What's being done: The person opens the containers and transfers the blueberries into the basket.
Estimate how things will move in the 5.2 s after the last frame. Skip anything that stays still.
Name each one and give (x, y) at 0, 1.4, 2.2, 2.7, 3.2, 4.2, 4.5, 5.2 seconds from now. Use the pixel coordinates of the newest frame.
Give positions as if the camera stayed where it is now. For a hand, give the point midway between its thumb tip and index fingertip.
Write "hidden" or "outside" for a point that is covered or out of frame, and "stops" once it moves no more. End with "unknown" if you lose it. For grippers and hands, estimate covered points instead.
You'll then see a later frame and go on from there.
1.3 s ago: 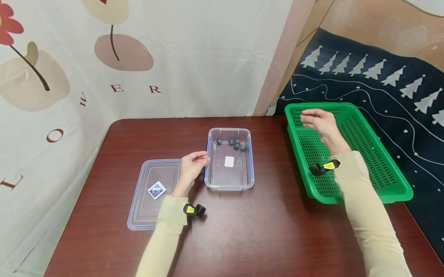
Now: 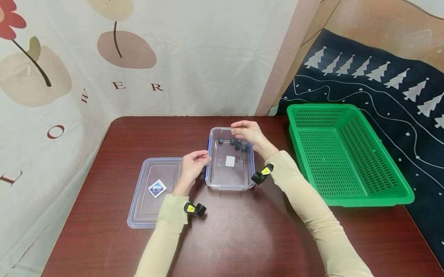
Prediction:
blueberry: (221, 141) (219, 142) (220, 140) (238, 123) (268, 119) (321, 128) (322, 132) (339, 138)
right hand: (225, 128) (212, 140) (212, 138) (231, 123) (262, 118) (314, 127) (317, 129) (281, 120)

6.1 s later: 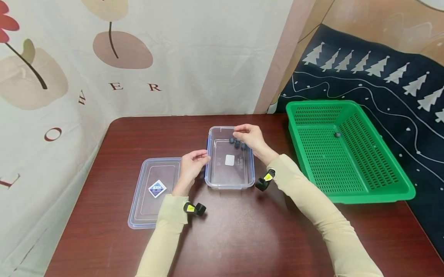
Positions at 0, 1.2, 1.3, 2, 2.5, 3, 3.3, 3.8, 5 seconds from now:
blueberry: (237, 145) hidden hidden (230, 143) (230, 146) (229, 151) (229, 151) (226, 147) (268, 118)
right hand: (229, 131) (222, 137) (222, 137) (222, 141) (222, 145) (222, 150) (222, 151) (219, 145) (263, 114)

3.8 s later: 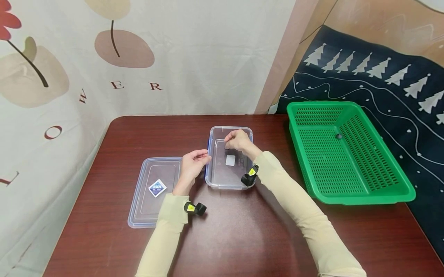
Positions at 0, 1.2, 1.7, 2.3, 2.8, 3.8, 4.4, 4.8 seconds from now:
blueberry: (227, 147) (269, 118) (306, 116) (325, 128) (308, 147) hidden hidden hidden
right hand: (220, 145) (264, 114) (301, 113) (321, 124) (321, 122) (242, 122) (224, 135) (222, 137)

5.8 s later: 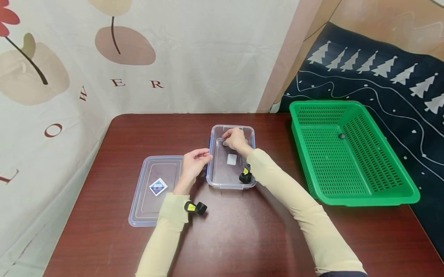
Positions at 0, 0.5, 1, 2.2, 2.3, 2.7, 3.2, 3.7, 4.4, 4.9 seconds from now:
blueberry: (225, 144) (223, 144) (225, 135) (298, 110) (304, 112) (322, 120) (327, 127) (327, 129) (327, 133) (327, 133)
right hand: (217, 141) (216, 143) (218, 136) (292, 110) (298, 111) (317, 120) (323, 124) (303, 115) (255, 113) (233, 126)

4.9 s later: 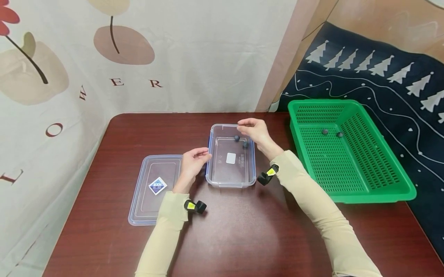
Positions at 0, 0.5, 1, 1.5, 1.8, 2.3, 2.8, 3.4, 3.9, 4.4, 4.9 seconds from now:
blueberry: (237, 138) (237, 138) (235, 139) (234, 141) (231, 146) (228, 146) (227, 146) (226, 142) (241, 122) (284, 113) (321, 118)
right hand: (232, 125) (229, 131) (226, 133) (224, 136) (223, 143) (221, 145) (221, 145) (219, 140) (236, 122) (278, 113) (315, 119)

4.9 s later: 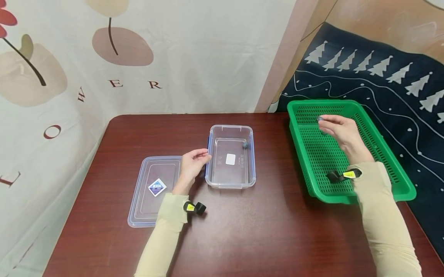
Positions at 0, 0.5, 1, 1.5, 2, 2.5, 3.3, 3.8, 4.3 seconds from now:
blueberry: (320, 119) (328, 127) (311, 136) stops
blueberry: (245, 145) (245, 145) (245, 145) (245, 145) hidden hidden hidden (236, 143) hidden
right hand: (315, 119) (323, 127) (306, 117) (261, 124) (237, 140) (234, 143) (230, 140) stops

